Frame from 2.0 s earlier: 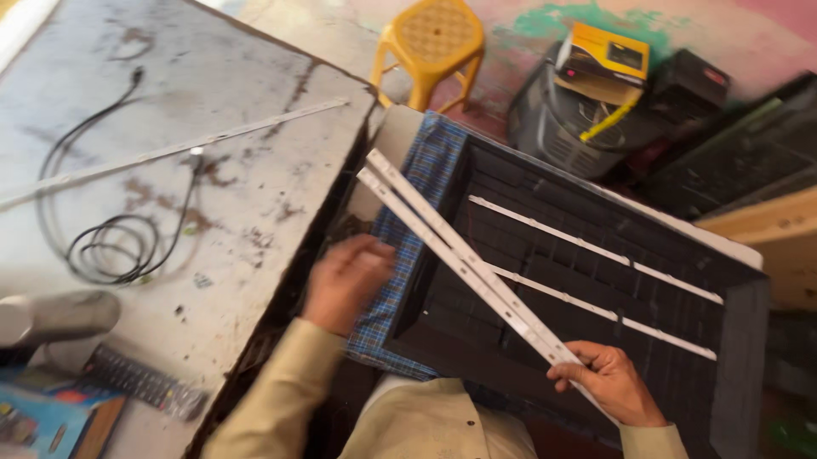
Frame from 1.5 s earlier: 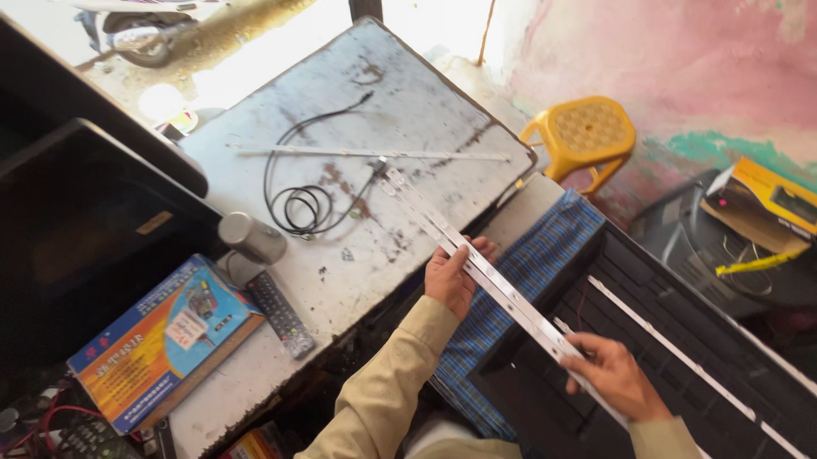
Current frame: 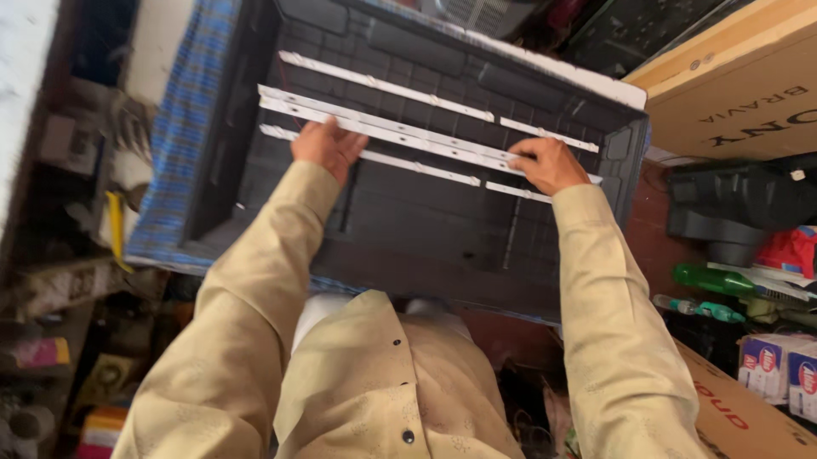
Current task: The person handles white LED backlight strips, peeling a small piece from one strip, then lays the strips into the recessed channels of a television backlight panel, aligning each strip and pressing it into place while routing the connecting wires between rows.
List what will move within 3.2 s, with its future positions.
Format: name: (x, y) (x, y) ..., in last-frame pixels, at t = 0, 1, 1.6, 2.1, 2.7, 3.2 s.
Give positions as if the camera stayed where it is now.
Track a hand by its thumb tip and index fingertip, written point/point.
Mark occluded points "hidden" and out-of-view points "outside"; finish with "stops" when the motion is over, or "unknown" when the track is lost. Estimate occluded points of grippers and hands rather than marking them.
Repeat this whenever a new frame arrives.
white LED backlight strip: (428, 145) (457, 210) (465, 233) (464, 235) (477, 237) (480, 234)
white LED backlight strip: (428, 135) (446, 128) stops
left hand: (332, 107)/(340, 102) (332, 175)/(342, 173) (358, 200)/(365, 197) (364, 221)/(373, 220) (228, 238)/(239, 248) (221, 220)/(233, 229)
right hand: (497, 156)/(498, 145) (497, 228)/(501, 209) (493, 252)/(495, 228) (459, 244)/(457, 225) (465, 245)/(469, 226) (469, 240)/(472, 224)

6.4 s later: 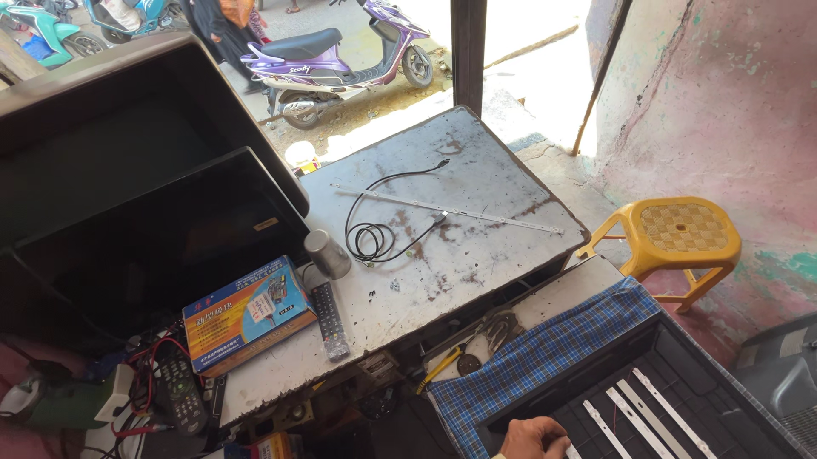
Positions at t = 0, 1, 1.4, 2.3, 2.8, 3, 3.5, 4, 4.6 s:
white LED backlight strip: (573, 453) outside outside outside outside outside outside outside outside
left hand: (570, 436)/(568, 434) (567, 431)/(563, 429) outside outside outside outside (522, 451)/(517, 439) (540, 424)/(530, 397) (525, 424)/(521, 405)

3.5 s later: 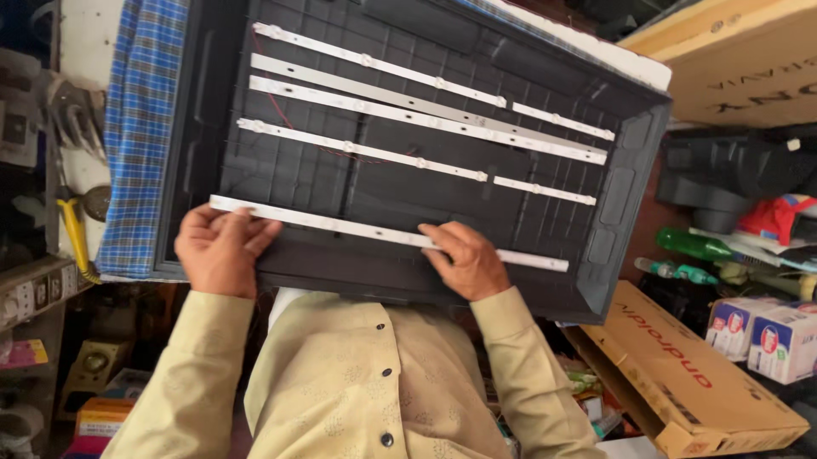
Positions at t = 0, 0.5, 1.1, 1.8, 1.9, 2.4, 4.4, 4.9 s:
white LED backlight strip: (396, 236) (386, 205) (380, 216) (385, 228) (385, 229) (381, 244) hidden hidden
left hand: (240, 209)/(229, 203) (230, 171)/(198, 151) (220, 183)/(200, 168) (219, 178)/(197, 192) (224, 178)/(199, 192) (236, 216)/(202, 204) unknown
right hand: (430, 253)/(427, 227) (532, 245)/(537, 226) (528, 261)/(530, 245) (528, 261)/(531, 248) (528, 263)/(531, 249) (527, 281)/(528, 265) unknown

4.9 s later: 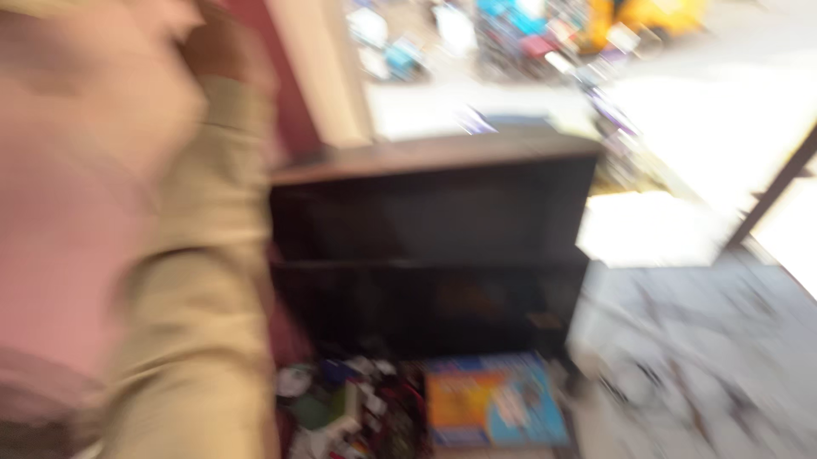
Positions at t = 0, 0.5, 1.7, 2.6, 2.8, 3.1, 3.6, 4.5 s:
left hand: (225, 59)/outside outside outside outside outside outside outside outside

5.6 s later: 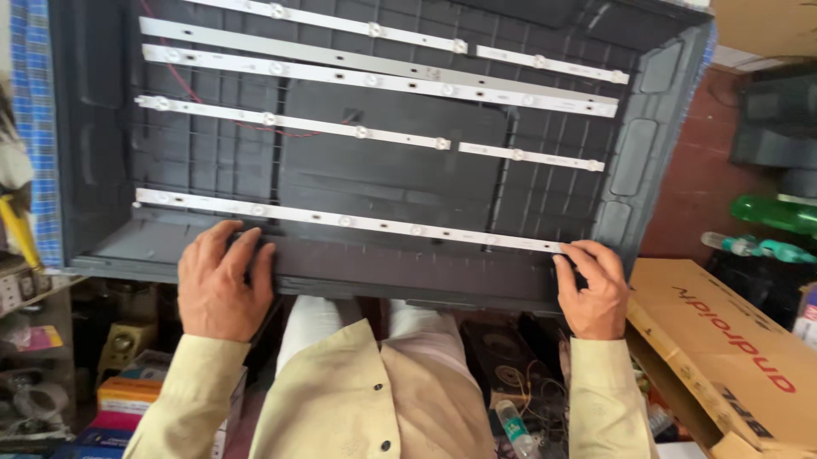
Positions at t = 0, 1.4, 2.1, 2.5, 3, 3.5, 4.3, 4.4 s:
white LED backlight strip: (357, 223) (370, 208) (369, 209) (365, 209) (360, 211) (367, 213) (358, 212) (358, 212)
left hand: (267, 249)/(256, 231) (239, 239)/(231, 223) (198, 198)/(196, 177) (195, 195)/(200, 178) (193, 196)/(197, 180) (193, 197)/(190, 183) (380, 279)/(371, 231) (381, 283)/(370, 229)
right hand: (558, 257)/(565, 245) (513, 232)/(518, 227) (519, 240)/(525, 228) (520, 240)/(524, 226) (517, 241)/(521, 227) (533, 242)/(543, 226) (481, 402)/(480, 398) (502, 419)/(500, 416)

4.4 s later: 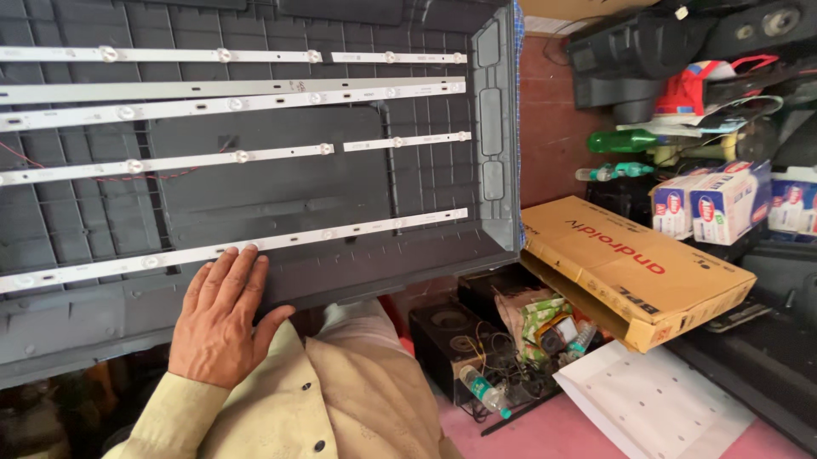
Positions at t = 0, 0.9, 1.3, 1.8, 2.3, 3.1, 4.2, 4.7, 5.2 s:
white LED backlight strip: (243, 247) (261, 245) (242, 246) (236, 245) (246, 244) stops
left hand: (289, 309)/(261, 260) (212, 286)/(134, 253) (213, 294)/(153, 257) (219, 293)/(168, 252) (221, 292)/(172, 251) (219, 286)/(178, 247) (125, 197)/(113, 160) (80, 184)/(75, 146) (90, 186)/(102, 161)
right hand: (451, 392)/(450, 390) (471, 216)/(474, 210) (468, 207)/(476, 200) (471, 207)/(475, 202) (457, 208)/(466, 208) (452, 205)/(464, 204) (425, 134)/(427, 113) (415, 139)/(413, 123) (416, 141)/(418, 127)

